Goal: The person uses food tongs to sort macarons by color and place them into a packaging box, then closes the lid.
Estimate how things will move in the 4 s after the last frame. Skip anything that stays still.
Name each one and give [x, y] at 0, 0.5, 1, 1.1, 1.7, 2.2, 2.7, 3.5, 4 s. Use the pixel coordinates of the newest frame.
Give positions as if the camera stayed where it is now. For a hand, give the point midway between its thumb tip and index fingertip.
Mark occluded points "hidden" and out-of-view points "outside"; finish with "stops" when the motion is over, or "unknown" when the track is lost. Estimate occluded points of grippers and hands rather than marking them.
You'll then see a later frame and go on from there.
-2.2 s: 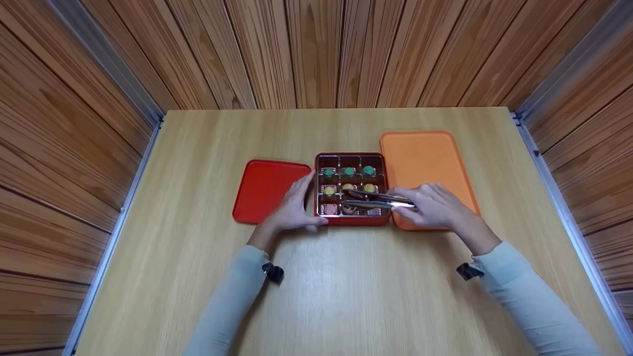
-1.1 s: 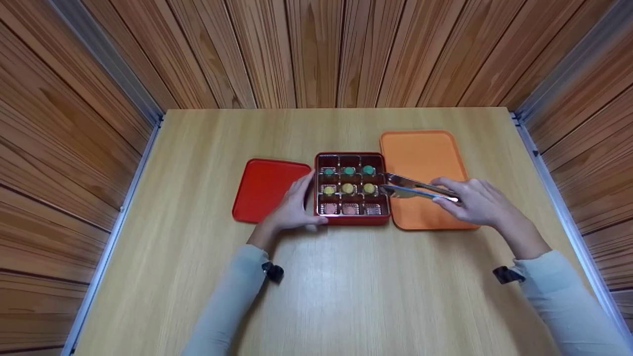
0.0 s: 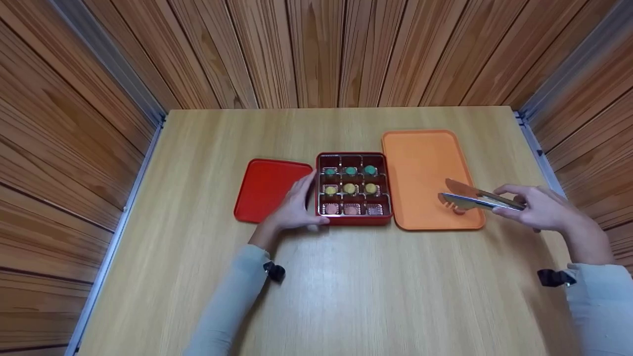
metal food tongs: [485, 200] [487, 206] [491, 205] [490, 204] [492, 196] [478, 191] [447, 187] [412, 190] [406, 198]
pink macaron: [459, 209] [459, 209] [460, 206] [460, 205] [461, 193] [447, 186] [417, 186] [384, 189] [376, 202]
right hand: [494, 205] [496, 212] [500, 213] [500, 213] [504, 207] [488, 200] [459, 197] [427, 197] [421, 204]

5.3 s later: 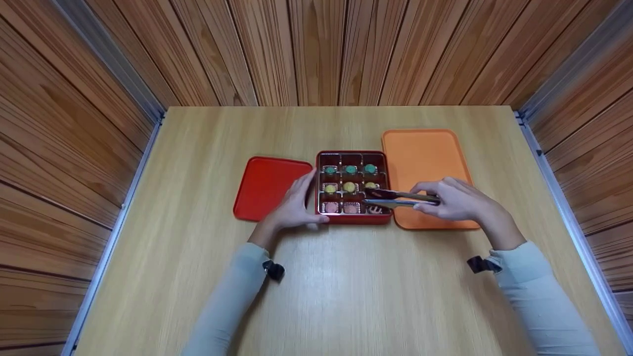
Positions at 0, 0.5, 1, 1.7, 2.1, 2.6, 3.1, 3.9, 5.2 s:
metal food tongs: [405, 199] [406, 190] [420, 178] [448, 159] [475, 156] [493, 156] [495, 163] [492, 168] [492, 177]
right hand: [418, 206] [419, 197] [431, 186] [459, 169] [483, 164] [501, 163] [502, 168] [500, 173] [505, 173]

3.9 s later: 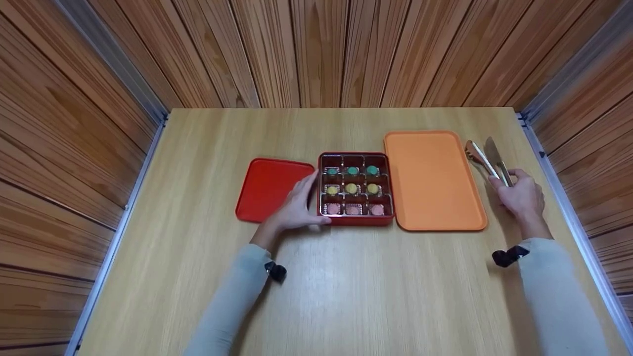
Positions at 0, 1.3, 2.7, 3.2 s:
left hand: [330, 194] [329, 193] [302, 178] [271, 177]
right hand: [503, 175] [508, 175] [422, 138] [368, 142]

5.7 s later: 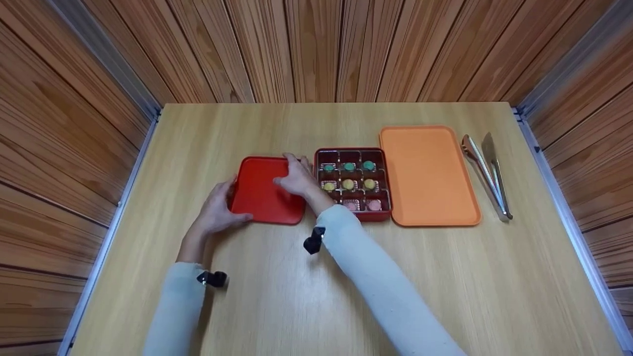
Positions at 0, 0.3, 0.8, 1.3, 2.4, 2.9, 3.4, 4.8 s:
red square box lid: [269, 190] [267, 191] [265, 191] [263, 186] [269, 178] [289, 173] [316, 170] [346, 146]
left hand: [249, 195] [250, 197] [246, 200] [244, 199] [250, 194] [270, 187] [296, 185] [317, 153]
right hand: [283, 167] [287, 165] [289, 162] [295, 154] [302, 147] [324, 142] [348, 139] [381, 113]

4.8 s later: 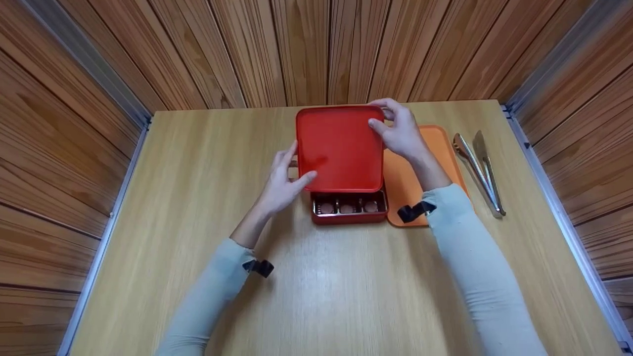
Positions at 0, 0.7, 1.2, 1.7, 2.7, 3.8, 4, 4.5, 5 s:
red square box lid: [340, 148] [344, 136] [340, 137] [338, 144] [344, 157] [347, 175] [347, 176] stops
left hand: [311, 157] [309, 140] [308, 134] [313, 139] [319, 158] [324, 179] [324, 182] [324, 188] [323, 191]
right hand: [373, 115] [383, 114] [377, 131] [377, 142] [385, 166] [374, 193] [371, 196] [371, 203] [371, 197]

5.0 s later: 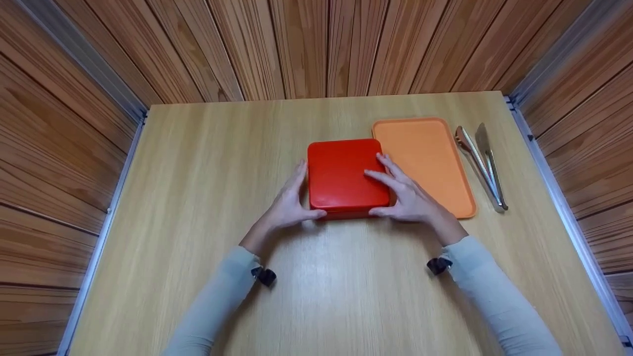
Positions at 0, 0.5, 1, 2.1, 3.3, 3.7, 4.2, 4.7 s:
left hand: [322, 186] [322, 191] [321, 192] [330, 182] [332, 166] stops
right hand: [372, 192] [377, 189] [376, 192] [371, 183] [366, 161] [366, 161] [366, 160] [360, 168]

